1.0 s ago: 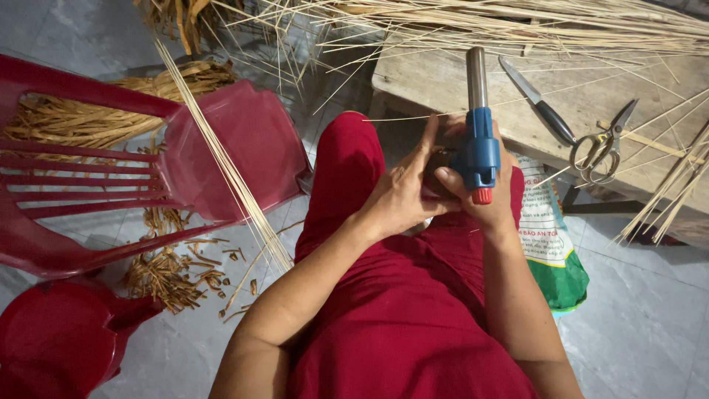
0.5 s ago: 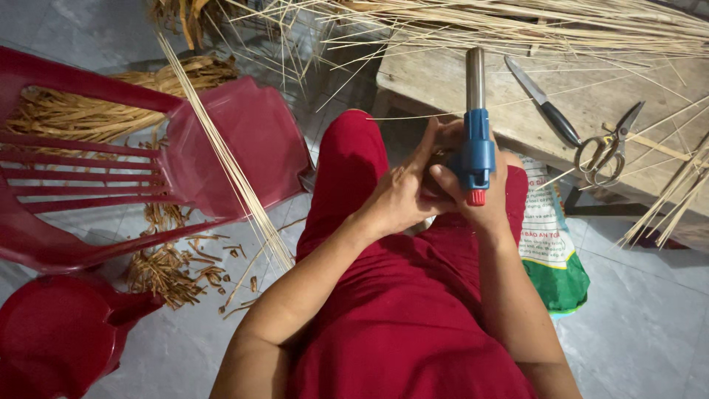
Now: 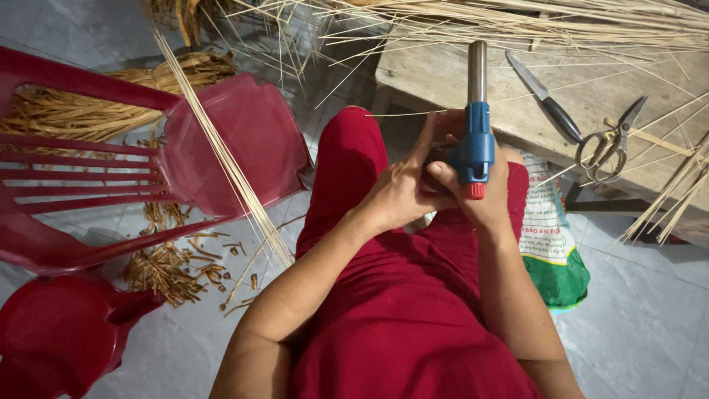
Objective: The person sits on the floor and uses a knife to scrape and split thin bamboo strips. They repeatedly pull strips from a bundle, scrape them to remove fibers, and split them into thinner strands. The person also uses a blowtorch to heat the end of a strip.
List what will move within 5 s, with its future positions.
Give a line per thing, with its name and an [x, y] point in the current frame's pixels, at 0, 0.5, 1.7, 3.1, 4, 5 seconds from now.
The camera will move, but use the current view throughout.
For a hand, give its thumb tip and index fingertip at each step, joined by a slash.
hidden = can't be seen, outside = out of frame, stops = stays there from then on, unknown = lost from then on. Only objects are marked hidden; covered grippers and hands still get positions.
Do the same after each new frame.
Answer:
blue gas blowtorch: [474, 146] [478, 147] [460, 127] [453, 130] [453, 135] [472, 161]
left hand: [457, 204]/[423, 110] [457, 205]/[429, 109] [463, 180]/[426, 102] [467, 178]/[423, 96] [459, 187]/[433, 104] [458, 216]/[439, 112]
right hand: [431, 167]/[458, 123] [433, 164]/[451, 132] [472, 156]/[497, 166] [467, 161]/[464, 177] [461, 170]/[466, 184] [426, 192]/[455, 126]

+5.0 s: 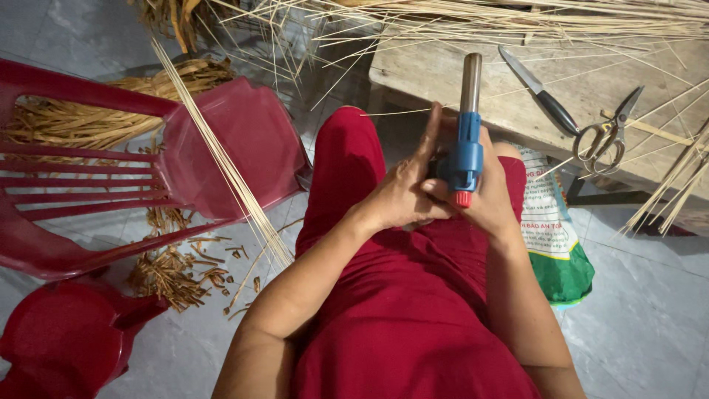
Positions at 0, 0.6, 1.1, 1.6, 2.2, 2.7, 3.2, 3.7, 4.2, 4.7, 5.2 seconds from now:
left hand: [455, 211]/[431, 107] [450, 212]/[436, 104] [452, 210]/[436, 101] [450, 208]/[434, 102] [462, 194]/[445, 190] [469, 199]/[436, 201] [464, 194]/[439, 197] [466, 193]/[440, 198] [473, 209]/[438, 204] [479, 218]/[443, 216] [480, 220]/[442, 220]
right hand: [421, 188]/[447, 121] [421, 179]/[447, 128] [421, 175]/[445, 128] [422, 175]/[441, 135] [428, 165]/[448, 130] [423, 166]/[446, 127] [427, 160]/[443, 131] [431, 157]/[443, 130] [421, 167]/[444, 133] [426, 176]/[446, 136] [422, 181]/[445, 137]

